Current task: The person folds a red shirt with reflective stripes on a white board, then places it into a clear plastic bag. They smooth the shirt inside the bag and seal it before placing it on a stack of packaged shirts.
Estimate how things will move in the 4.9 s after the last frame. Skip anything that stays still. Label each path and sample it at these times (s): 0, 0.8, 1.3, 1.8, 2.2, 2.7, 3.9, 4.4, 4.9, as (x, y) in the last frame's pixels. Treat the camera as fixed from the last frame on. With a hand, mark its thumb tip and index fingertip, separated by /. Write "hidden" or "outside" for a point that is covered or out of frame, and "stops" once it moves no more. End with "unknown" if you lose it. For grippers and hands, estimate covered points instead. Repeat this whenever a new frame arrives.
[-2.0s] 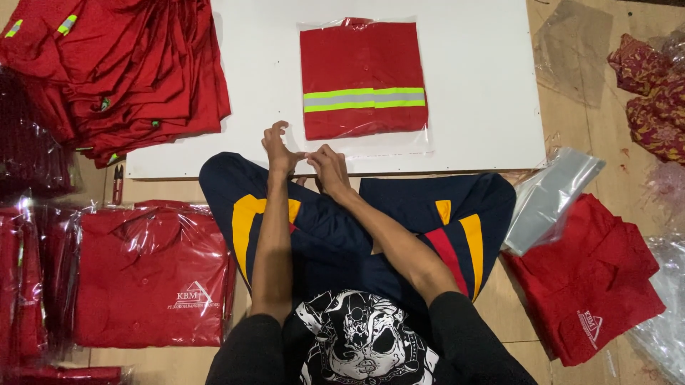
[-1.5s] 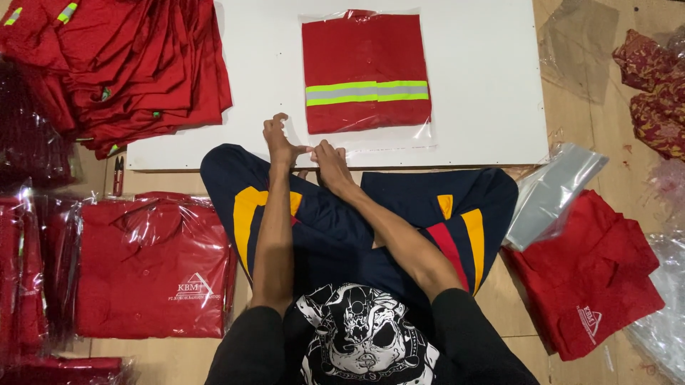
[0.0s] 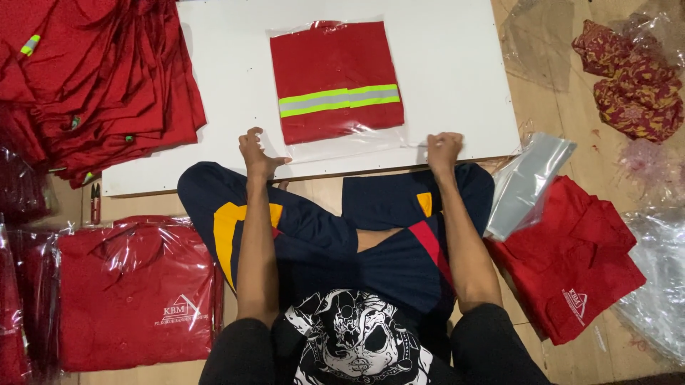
left hand: (292, 160)/(262, 132) (281, 161)/(269, 133) (305, 177)/(308, 159) (294, 167)/(299, 154) (308, 176)/(307, 156) (295, 166)/(302, 149) (284, 161)/(286, 151) (288, 159)/(284, 152) (287, 152)/(283, 147)
right hand: (431, 138)/(436, 141) (506, 148)/(531, 143) (415, 141)/(414, 134) (417, 135)/(410, 130) (410, 138)/(407, 129) (407, 127)/(407, 126) (404, 148)/(405, 145) (403, 143)/(404, 140) (406, 140)/(407, 138)

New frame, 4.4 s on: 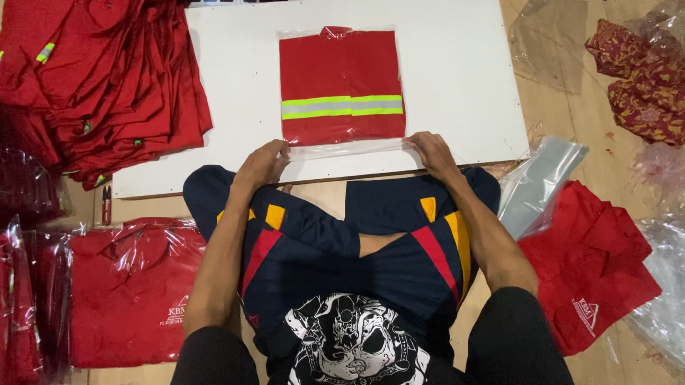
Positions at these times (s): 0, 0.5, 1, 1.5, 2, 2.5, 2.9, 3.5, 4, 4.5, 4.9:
folded red shirt in clear plastic bag: (341, 89) (342, 89) (342, 89) (342, 88) (341, 88) (340, 87) (339, 87) (339, 89) (337, 107) (344, 119) (348, 44)
left hand: (291, 161)/(287, 154) (290, 154)/(286, 150) (282, 144)/(281, 140) (283, 133)/(280, 131) (281, 129)/(281, 127) (278, 129)/(278, 127) (282, 128)/(281, 128) (281, 124)/(278, 119) (295, 128)/(285, 138) (300, 101)/(280, 99) (283, 55)/(278, 37)
right hand: (408, 146)/(408, 143) (411, 143)/(412, 141) (413, 141)/(411, 140) (412, 120)/(410, 124) (408, 115)/(407, 120) (404, 118)/(404, 120) (404, 115)/(408, 115) (405, 117)/(406, 123) (395, 111)/(405, 105) (394, 108)/(402, 107) (411, 75)/(414, 60)

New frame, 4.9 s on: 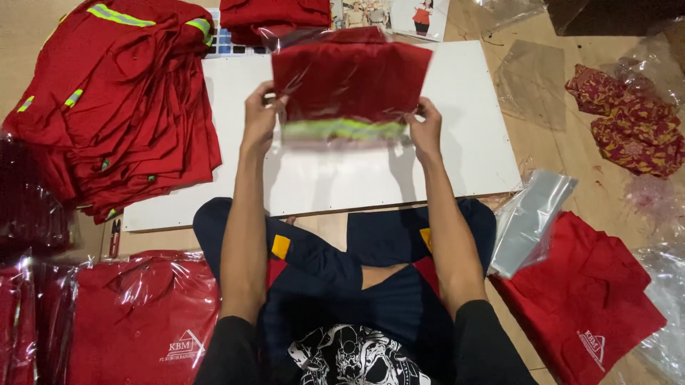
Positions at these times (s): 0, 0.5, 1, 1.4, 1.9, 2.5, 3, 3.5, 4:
folded red shirt in clear plastic bag: (347, 88) (344, 163) (344, 161) (345, 162) (344, 162) (344, 164) (346, 170) (346, 174) (152, 275)
left hand: (288, 98)/(284, 83) (280, 195)/(292, 185) (345, 145)/(334, 124) (345, 147)/(336, 125) (344, 149)/(334, 128) (344, 150)/(334, 129) (330, 145)/(314, 128) (296, 167)/(290, 163) (34, 283)/(40, 276)
right hand: (405, 114)/(406, 101) (407, 171)/(397, 170) (350, 143)/(361, 125) (350, 145)/(360, 126) (349, 146)/(359, 127) (349, 147)/(360, 127) (353, 150)/(363, 132) (392, 157)/(396, 150) (212, 243)/(221, 227)

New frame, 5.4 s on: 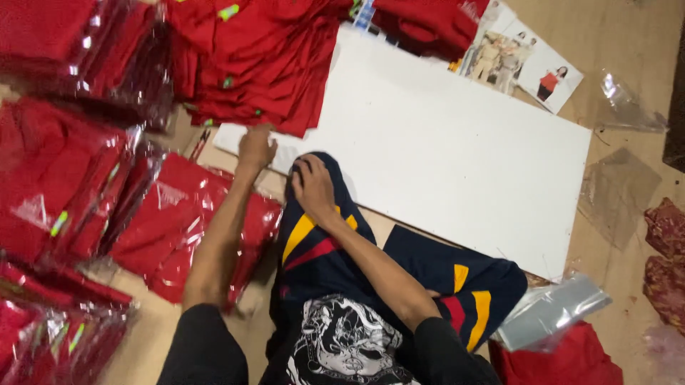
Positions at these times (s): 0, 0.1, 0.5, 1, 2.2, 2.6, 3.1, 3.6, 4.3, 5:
loose red shirt with reflective stripes: (262, 13) (262, 13) (262, 13) outside (386, 104) (442, 137) (438, 138) (434, 146) stops
left hand: (275, 141)/(275, 131) (294, 126)/(295, 119) (260, 67)/(253, 37) (239, 55)/(243, 44) (366, 145)/(356, 130) (406, 189)/(405, 163) (390, 183)/(387, 171) (386, 190)/(385, 181) (409, 199)/(408, 197) (401, 192)/(407, 191)
right hand: (295, 173)/(295, 163) (305, 159)/(306, 150) (282, 105)/(280, 79) (268, 76)/(270, 57) (420, 142)/(441, 133) (477, 194)/(502, 180) (420, 197)/(431, 188) (442, 199)/(447, 190) (415, 200)/(417, 199) (426, 198)/(422, 196)

